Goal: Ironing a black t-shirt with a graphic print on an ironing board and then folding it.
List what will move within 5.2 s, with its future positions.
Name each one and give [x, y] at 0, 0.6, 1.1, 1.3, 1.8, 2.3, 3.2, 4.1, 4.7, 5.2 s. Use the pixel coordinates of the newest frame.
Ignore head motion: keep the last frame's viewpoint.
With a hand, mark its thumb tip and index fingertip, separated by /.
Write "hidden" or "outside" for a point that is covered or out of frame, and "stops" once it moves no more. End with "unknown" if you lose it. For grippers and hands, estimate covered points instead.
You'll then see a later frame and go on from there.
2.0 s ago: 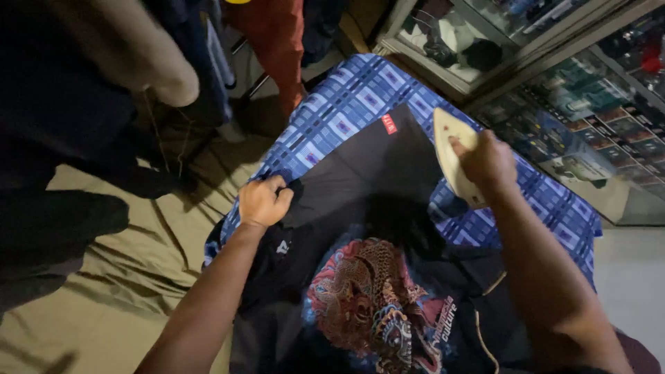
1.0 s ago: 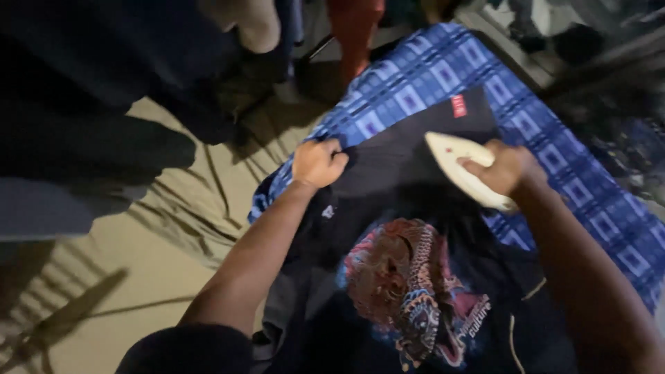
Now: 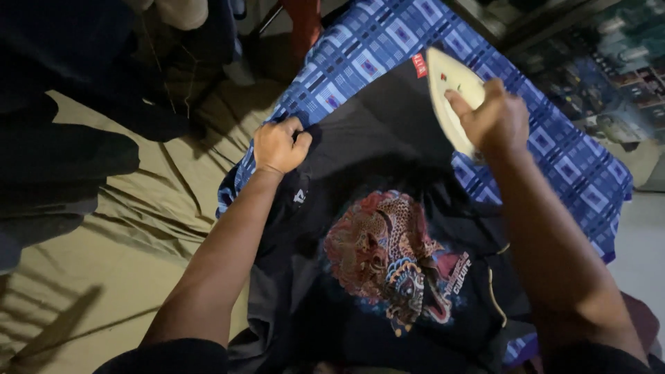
cream clothes iron: [456, 104] [387, 142] [376, 153] [373, 143] [364, 144] [338, 151] [362, 162] [366, 117] [355, 156] [353, 149]
black t-shirt with graphic print: [395, 234] [392, 233] [390, 239] [389, 240] [392, 244] [392, 242] [389, 248] stops
left hand: [304, 135]/[300, 134] [304, 136]/[299, 134] [301, 161]/[292, 158] [308, 218]/[290, 211] [323, 210]/[302, 206] [324, 196]/[305, 191] [310, 217]/[296, 205] [305, 226]/[298, 212] stops
right hand: [448, 97]/[486, 96] [377, 145]/[402, 126] [366, 161]/[387, 135] [359, 137]/[389, 120] [348, 135]/[375, 119] [319, 150]/[346, 128] [356, 179]/[373, 152] [343, 113]/[380, 104] [338, 154]/[369, 135] [333, 146]/[364, 126]

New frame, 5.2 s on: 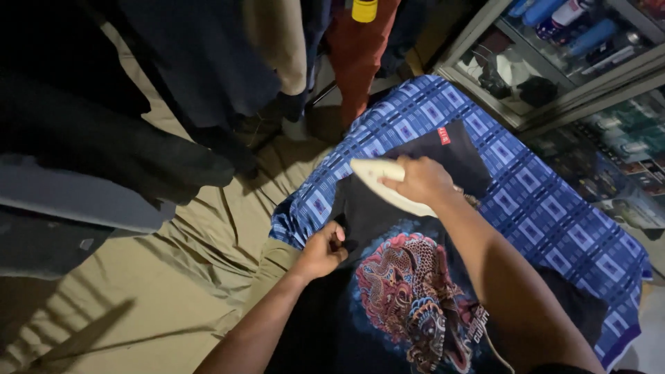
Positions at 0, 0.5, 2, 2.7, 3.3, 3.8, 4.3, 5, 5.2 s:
cream clothes iron: [393, 187] [375, 197] [408, 222] [538, 362] [511, 339] [568, 362] [519, 307] [500, 266] [478, 255]
black t-shirt with graphic print: [418, 278] [418, 279] [422, 286] [422, 286] [424, 289] [430, 287] [418, 285] [424, 284] [424, 284]
left hand: [345, 252]/[342, 239] [344, 254]/[342, 241] [336, 249]/[335, 237] [327, 239]/[324, 226] [377, 210]/[362, 202] [391, 190]/[393, 181] [458, 202]/[462, 196] [431, 232]/[432, 205] [420, 232]/[419, 202]
right hand: [379, 182]/[402, 171] [362, 195]/[386, 182] [394, 202]/[412, 202] [547, 336]/[560, 356] [514, 317]/[529, 329] [579, 336]/[591, 358] [510, 310]/[527, 304] [496, 262]/[515, 258] [469, 247]/[484, 242]

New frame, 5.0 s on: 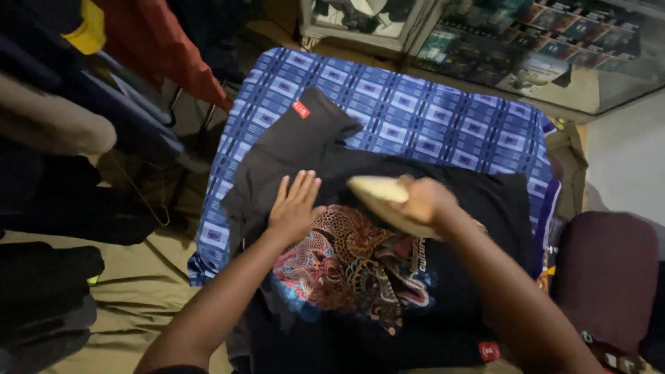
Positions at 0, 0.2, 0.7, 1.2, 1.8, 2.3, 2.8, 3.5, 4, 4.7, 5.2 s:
cream clothes iron: [395, 205] [363, 209] [371, 195] [413, 201] [426, 232] [323, 237] [422, 249] [560, 283] [422, 241] [470, 229] [464, 211]
left hand: [326, 207]/[317, 180] [313, 212]/[302, 185] [311, 212]/[301, 182] [312, 213]/[302, 185] [272, 226]/[267, 202] [259, 228]/[254, 203] [262, 229]/[256, 203] [261, 225]/[256, 200] [365, 267]/[325, 227] [375, 174]/[369, 148] [372, 152]/[372, 143]
right hand: [387, 205]/[407, 190] [350, 206]/[365, 193] [356, 198]/[371, 184] [397, 179]/[422, 179] [427, 221]/[445, 213] [310, 211]/[332, 209] [420, 221]/[441, 226] [557, 254]/[587, 267] [413, 231]/[429, 220] [472, 230]/[487, 215] [452, 188]/[476, 192]

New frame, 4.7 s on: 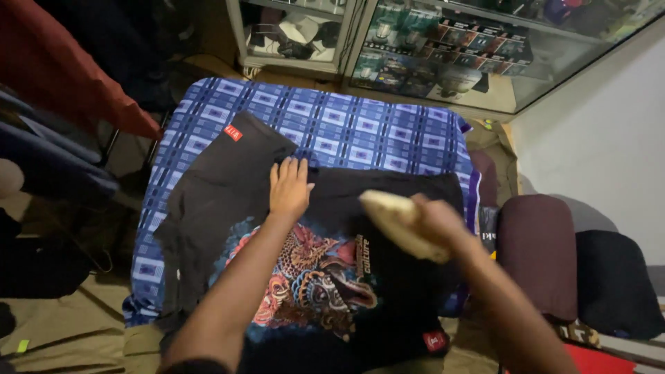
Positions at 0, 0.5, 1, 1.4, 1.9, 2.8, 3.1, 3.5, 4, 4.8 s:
cream clothes iron: [403, 224] [398, 208] [359, 216] [385, 210] [462, 218] [475, 262] [528, 289] [428, 245] [267, 270] [431, 244]
left hand: [313, 185]/[304, 161] [307, 164]/[305, 155] [283, 205]/[268, 183] [284, 209]/[269, 186] [286, 209]/[271, 188] [347, 252]/[334, 225] [310, 255]/[291, 232] [220, 267]/[201, 245] [203, 268]/[193, 247] [213, 264]/[195, 242]
right hand: [404, 225]/[416, 209] [385, 189]/[407, 190] [347, 214]/[362, 202] [371, 188]/[392, 189] [459, 191]/[481, 200] [479, 236]/[499, 244] [529, 265]/[557, 280] [459, 244]/[426, 228] [248, 253]/[264, 243] [428, 228]/[430, 216]

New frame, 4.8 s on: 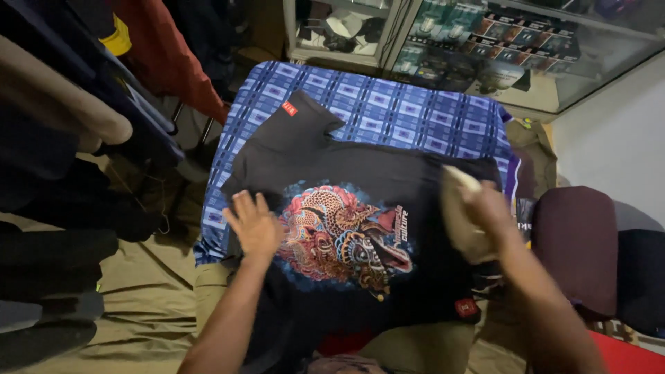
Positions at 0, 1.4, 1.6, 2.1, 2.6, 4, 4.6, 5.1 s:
cream clothes iron: [468, 214] [440, 216] [461, 196] [485, 203] [485, 192] [458, 182] [408, 199] [363, 173]
black t-shirt with graphic print: [348, 224] [348, 224] [348, 224] [348, 224] [343, 227] [337, 234] [345, 228] [345, 228]
left hand: [271, 215]/[257, 194] [379, 232]/[359, 203] [380, 231]/[360, 202] [360, 166]/[354, 161] [339, 152]/[341, 144] [338, 153]/[337, 148] [328, 205]/[304, 182] [299, 223]/[272, 201]
right hand: [466, 199]/[469, 188] [431, 205]/[445, 198] [453, 179]/[471, 177] [481, 176]/[501, 186] [485, 161]/[504, 174] [447, 169]/[462, 168] [397, 200]/[407, 187] [352, 167]/[369, 156]

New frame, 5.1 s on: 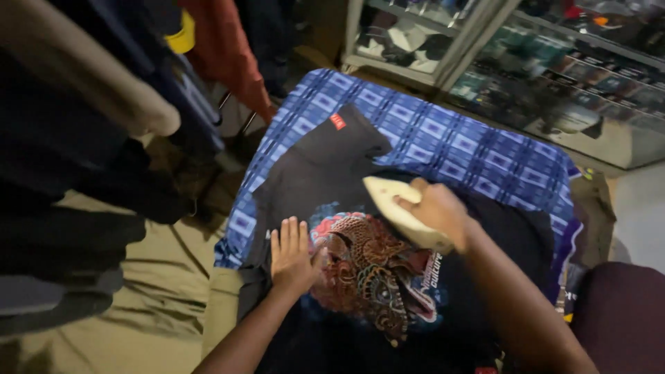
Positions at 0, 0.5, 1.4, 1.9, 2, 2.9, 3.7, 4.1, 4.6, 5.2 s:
cream clothes iron: [405, 213] [328, 198] [302, 195] [287, 201] [290, 204] [304, 263] [296, 273] [341, 288] [445, 281] [569, 358]
black t-shirt with graphic print: [376, 260] [376, 260] [370, 257] [362, 260] [363, 262] [367, 268] [366, 266] [367, 267] [364, 257] [368, 254]
left hand: [326, 250]/[303, 222] [284, 249]/[265, 228] [252, 193]/[248, 191] [256, 211]/[247, 221] [264, 236]/[250, 236] [241, 246]/[235, 246] [232, 252]/[235, 253] [238, 243]/[230, 248] [274, 242]/[258, 244] [271, 240]/[254, 239]
right hand: [395, 205]/[415, 196] [312, 186]/[333, 177] [285, 184]/[305, 174] [267, 194]/[285, 178] [269, 196]/[285, 178] [284, 264]/[302, 249] [282, 279]/[294, 258] [326, 282]/[340, 268] [440, 257]/[461, 262] [588, 337]/[604, 354]

